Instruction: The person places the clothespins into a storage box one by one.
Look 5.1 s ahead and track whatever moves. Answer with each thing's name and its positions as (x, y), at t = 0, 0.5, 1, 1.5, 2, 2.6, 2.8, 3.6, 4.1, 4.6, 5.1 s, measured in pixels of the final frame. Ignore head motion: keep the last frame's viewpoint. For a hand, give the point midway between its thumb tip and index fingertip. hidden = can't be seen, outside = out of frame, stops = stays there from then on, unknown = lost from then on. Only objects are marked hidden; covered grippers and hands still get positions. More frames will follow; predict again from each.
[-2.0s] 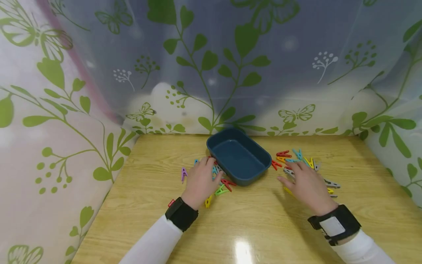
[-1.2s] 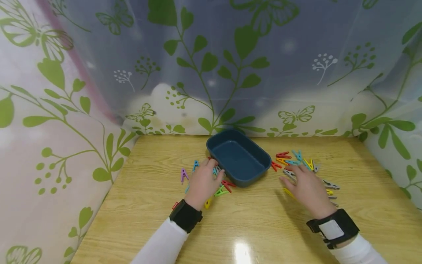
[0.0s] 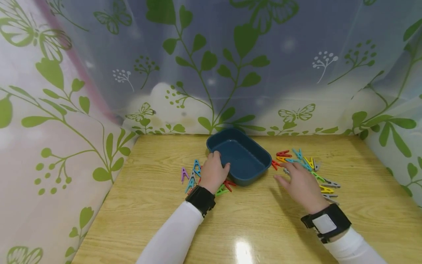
dark blue storage box: (239, 156) (239, 156) (238, 157) (238, 157) (239, 157) (242, 159) (243, 159) (248, 161) (249, 163) (250, 166) (251, 167)
right hand: (275, 169) (265, 155) (261, 148) (260, 149) (262, 152) (265, 156) (267, 158) (270, 162) (271, 166) (273, 169) (274, 171)

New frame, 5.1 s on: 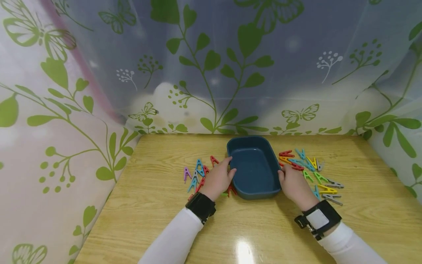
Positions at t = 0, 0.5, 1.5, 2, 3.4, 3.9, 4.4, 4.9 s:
dark blue storage box: (254, 167) (254, 167) (255, 168) (256, 168) (257, 172) (257, 175) (257, 176) (257, 179)
left hand: (233, 162) (231, 159) (231, 165) (231, 165) (232, 166) (232, 169) (232, 171) (232, 173)
right hand: (277, 171) (276, 168) (270, 156) (271, 157) (275, 164) (275, 166) stops

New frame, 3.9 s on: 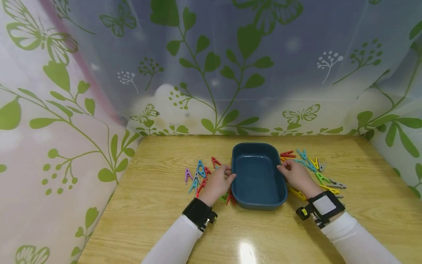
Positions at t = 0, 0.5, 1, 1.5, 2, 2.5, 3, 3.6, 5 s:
dark blue storage box: (258, 175) (258, 177) (258, 179) (259, 182) (259, 184) (259, 187) (259, 188) stops
left hand: (233, 170) (233, 172) (233, 174) (232, 177) (232, 179) (232, 181) (232, 183) stops
right hand: (276, 166) (276, 168) (277, 170) (277, 173) (278, 175) (278, 177) (278, 179) stops

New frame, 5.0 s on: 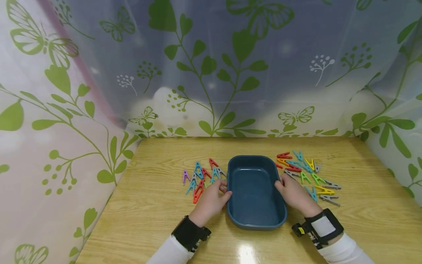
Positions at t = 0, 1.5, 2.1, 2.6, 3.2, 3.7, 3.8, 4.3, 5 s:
left hand: (229, 186) (228, 174) (229, 176) stops
right hand: (275, 181) (273, 175) (272, 176) (272, 176) (272, 176) (277, 170) stops

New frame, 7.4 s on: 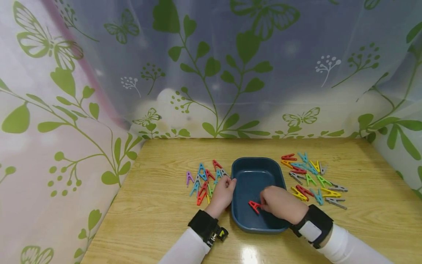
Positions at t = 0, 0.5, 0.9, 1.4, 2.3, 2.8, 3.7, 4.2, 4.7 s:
yellow clothespin: (298, 194) (298, 194) (298, 194) (298, 194) (294, 191) (278, 187) (261, 219) (263, 223) (265, 223)
right hand: (260, 204) (260, 207) (269, 181) (290, 182) (291, 185) (275, 184) (258, 212) (259, 216) (266, 189)

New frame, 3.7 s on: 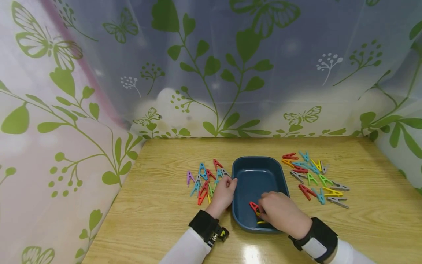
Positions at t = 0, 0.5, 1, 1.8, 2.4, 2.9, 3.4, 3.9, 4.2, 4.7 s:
red clothespin: (307, 191) (307, 191) (305, 191) (304, 190) (302, 189) (290, 179) (264, 201) (261, 208) stops
right hand: (259, 212) (260, 216) (267, 188) (301, 191) (303, 193) (291, 184) (267, 202) (267, 209) (267, 210) (266, 213)

